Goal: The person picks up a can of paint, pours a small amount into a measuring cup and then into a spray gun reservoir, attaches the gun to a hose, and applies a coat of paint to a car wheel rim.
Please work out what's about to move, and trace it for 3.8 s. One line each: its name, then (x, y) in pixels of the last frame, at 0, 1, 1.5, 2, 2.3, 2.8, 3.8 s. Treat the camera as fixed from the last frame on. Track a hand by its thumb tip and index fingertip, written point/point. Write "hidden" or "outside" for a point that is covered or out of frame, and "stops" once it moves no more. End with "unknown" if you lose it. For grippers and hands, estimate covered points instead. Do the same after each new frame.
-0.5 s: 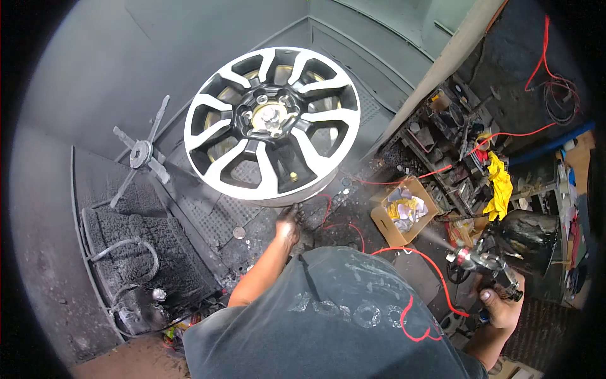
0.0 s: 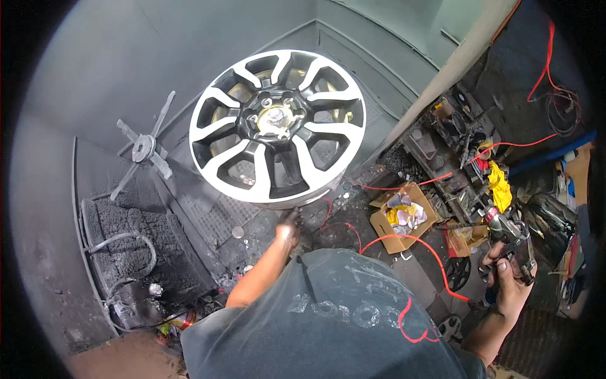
spray gun with black cup: (516, 239) (493, 269) (482, 261) (507, 226) (476, 266) (471, 236) (415, 182)
black and silver wheel rim: (276, 127) (281, 126) (284, 127) (284, 127) (284, 126) (290, 124) (285, 123)
red air hose: (431, 249) (425, 241) (419, 244) (417, 251) (404, 236) (398, 252) (379, 195)
left hand: (295, 208)/(297, 208) (268, 209)/(275, 205) (289, 219)/(290, 214) (273, 207)/(274, 205) (272, 206)/(274, 206) (293, 216)/(296, 217) (312, 239)/(311, 231)
right hand: (501, 261)/(506, 237) (476, 310)/(480, 265) (471, 297)/(467, 260) (494, 248)/(496, 230) (461, 306)/(457, 266) (463, 266)/(464, 238) (401, 200)/(399, 195)

